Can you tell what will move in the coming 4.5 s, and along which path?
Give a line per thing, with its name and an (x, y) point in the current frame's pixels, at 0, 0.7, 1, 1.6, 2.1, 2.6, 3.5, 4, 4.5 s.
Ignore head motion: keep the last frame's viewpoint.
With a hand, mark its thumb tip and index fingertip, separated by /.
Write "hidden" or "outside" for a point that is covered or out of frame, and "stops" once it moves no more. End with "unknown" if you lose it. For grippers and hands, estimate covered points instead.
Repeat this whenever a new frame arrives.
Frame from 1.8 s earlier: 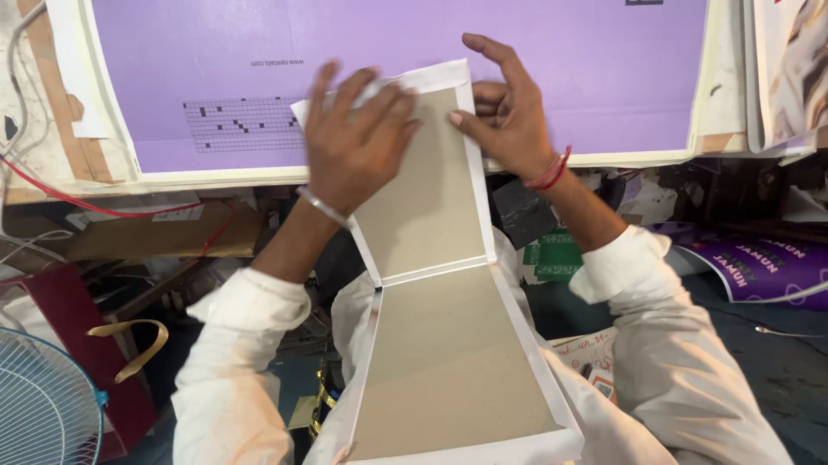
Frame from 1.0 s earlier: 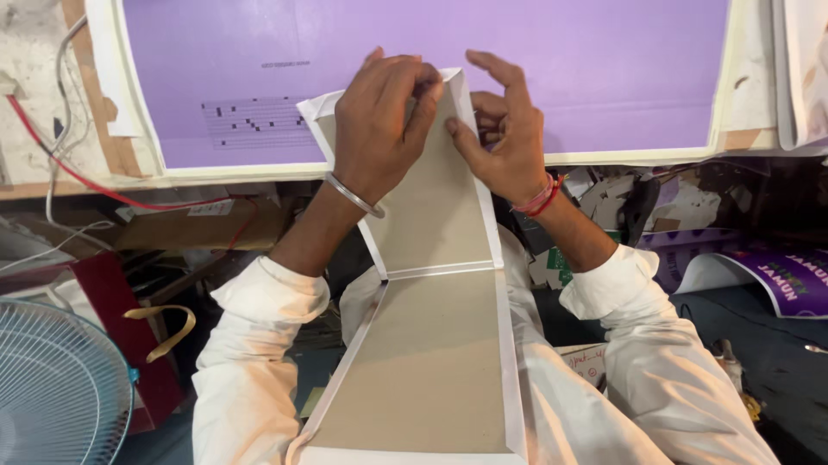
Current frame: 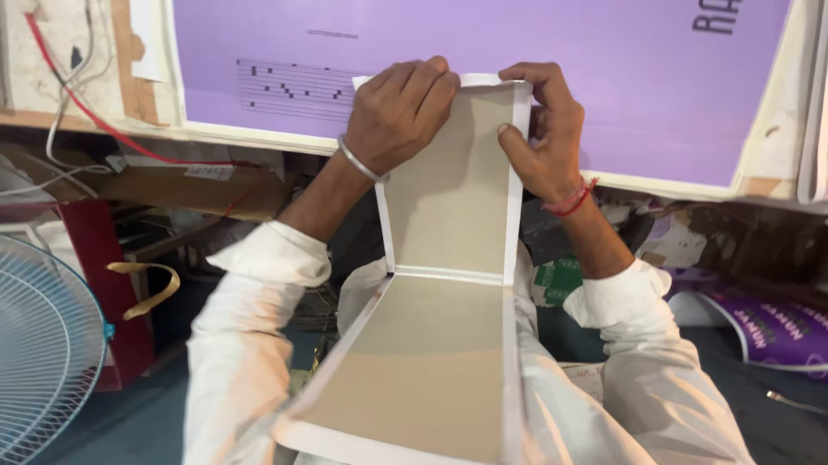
white printed cardboard folder cover: (449, 275) (445, 268) (448, 269) (453, 257) (454, 254) (459, 260) (473, 194) (465, 198) (461, 195)
left hand: (447, 87)/(446, 76) (414, 89)/(401, 84) (405, 73)/(396, 80) (392, 66)/(387, 21) (398, 68)/(389, 53) (398, 58)/(392, 52) (429, 123)/(422, 103) (437, 148)/(436, 113) (443, 164)/(440, 118)
right hand: (507, 123)/(510, 79) (514, 124)/(518, 80) (515, 121)/(520, 76) (461, 74)/(451, 66) (461, 60)/(466, 58) (481, 77)/(497, 54) (524, 130)/(515, 100) (500, 159)/(499, 137) (497, 156)/(498, 127)

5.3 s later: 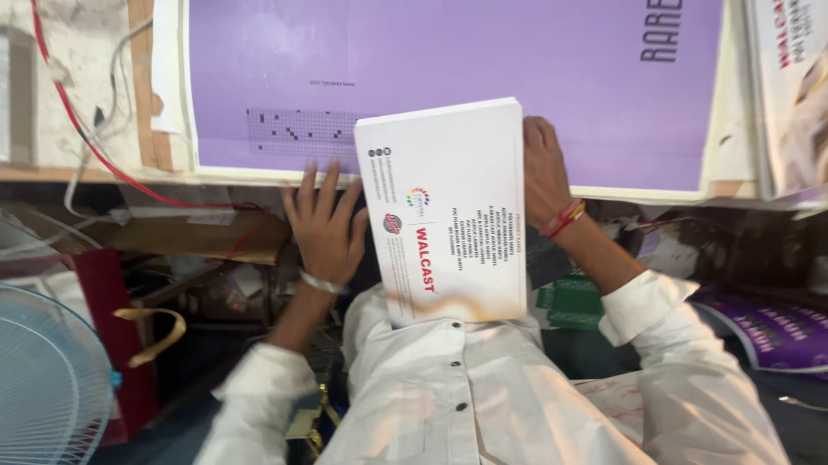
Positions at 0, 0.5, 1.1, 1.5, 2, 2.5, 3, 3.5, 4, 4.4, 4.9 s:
white printed cardboard folder cover: (444, 213) (501, 177) (488, 81) (467, 147) (445, 265) (437, 252) (433, 247) (431, 252) (432, 244) (434, 262) (424, 265)
left hand: (365, 208)/(356, 182) (388, 185)/(372, 164) (362, 135)/(309, 103) (389, 216)/(417, 212) (394, 141)/(362, 99) (387, 87)/(386, 26) (380, 83)/(384, 30) (376, 85)/(383, 39) (394, 66)/(376, 18) (394, 83)/(388, 46) (390, 86)/(389, 57)
right hand: (483, 169)/(487, 138) (602, 133)/(593, 109) (719, 235)/(699, 220) (631, 236)/(607, 218) (519, 138)/(540, 92) (518, 121)/(549, 67) (506, 115)/(540, 58) (507, 119)/(529, 61) (508, 109)/(534, 11) (491, 93)/(493, 50) (482, 98)/(485, 75)

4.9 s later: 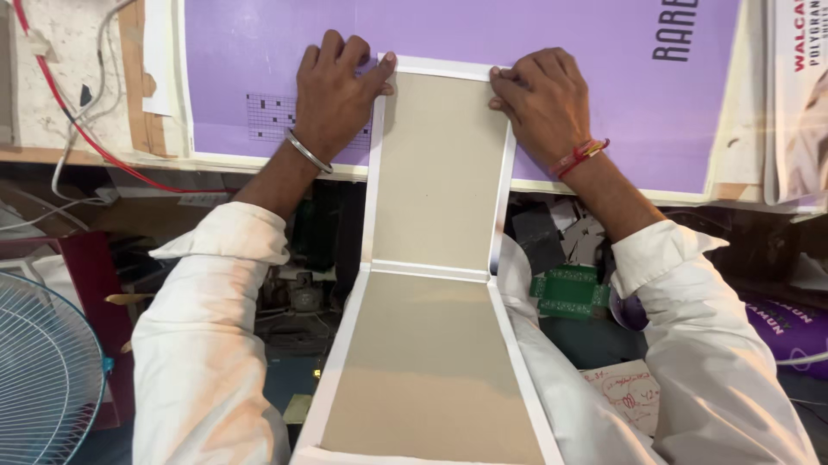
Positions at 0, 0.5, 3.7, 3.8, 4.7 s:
white printed cardboard folder cover: (430, 271) (431, 290) hidden hidden outside
white printed cardboard folder cover: hidden hidden hidden (637, 76) (491, 105)
left hand: (394, 88)/(392, 59) (436, 139)/(439, 69) (595, 32)/outside (460, 66)/(513, 45) (366, 190)/(404, 154)
right hand: (488, 101)/(492, 77) (474, 141)/(483, 73) unknown

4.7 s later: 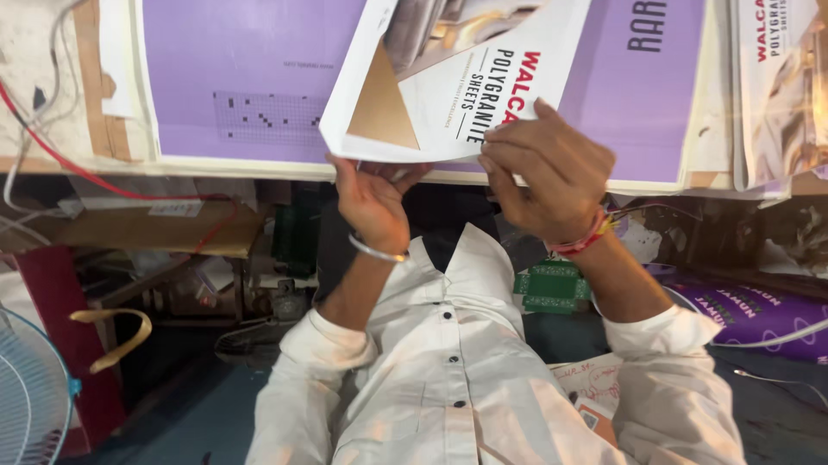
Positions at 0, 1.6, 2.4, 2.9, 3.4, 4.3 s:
white printed cardboard folder cover: (453, 65) (429, 102) (490, 87) (480, 83) (431, 79) (452, 115)
left hand: (325, 156)/(367, 122) (433, 204)/(432, 213) (323, 76)/(301, 53) (391, 64)/outside (329, 29)/outside (317, 35)/(293, 1)
right hand: (486, 148)/(494, 150) (575, 70)/(587, 58) (799, 133)/(774, 76) (675, 156)/(797, 137) (529, 59)/outside (539, 95)/outside

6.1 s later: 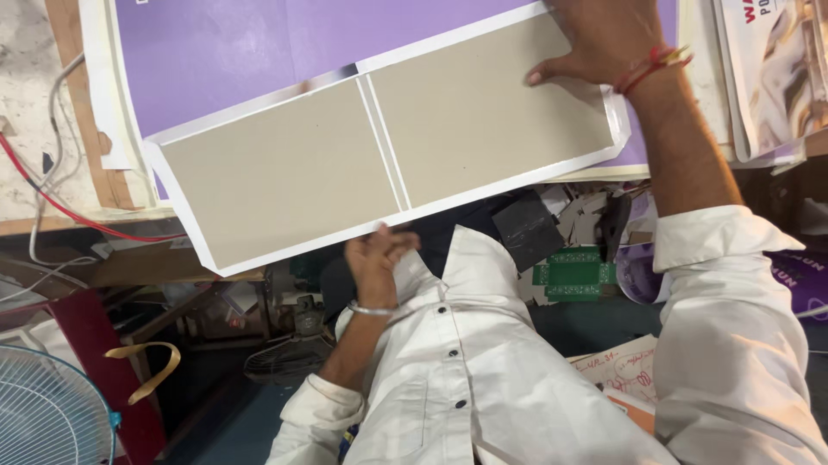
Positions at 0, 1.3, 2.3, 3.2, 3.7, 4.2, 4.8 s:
white printed cardboard folder cover: (384, 142) (412, 89) (417, 122) (422, 132) (415, 134) stops
right hand: (528, 84)/(550, 10) (427, 376)/(392, 337) (511, 84)/(509, 21) (526, 129)/(520, 34) (523, 124)/(448, 29) (512, 96)/(454, 53) (516, 98)/(452, 53)

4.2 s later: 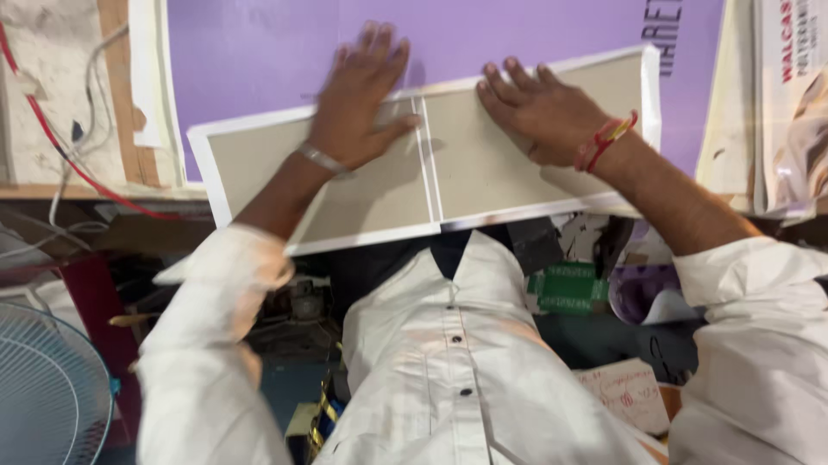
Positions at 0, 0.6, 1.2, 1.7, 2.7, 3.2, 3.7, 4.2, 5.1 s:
white printed cardboard folder cover: (427, 161) (428, 158) (416, 165) (424, 170) (410, 166) (434, 146) (431, 267) (423, 317) (426, 311)
left hand: (416, 125)/(398, 62) (452, 149)/(415, 59) (357, 190)/(306, 114) (480, 155)/(466, 83) (405, 145)/(371, 78) (341, 178)/(312, 145) (318, 169)/(315, 159) (381, 147)/(346, 122) (381, 145)/(356, 111)
right hand: (533, 133)/(481, 85) (537, 136)/(479, 84) (530, 157)/(478, 95) (502, 144)/(482, 68) (572, 100)/(601, 69) (352, 219)/(331, 196) (492, 351)/(466, 333) (503, 208)/(521, 185) (474, 157)/(509, 114)

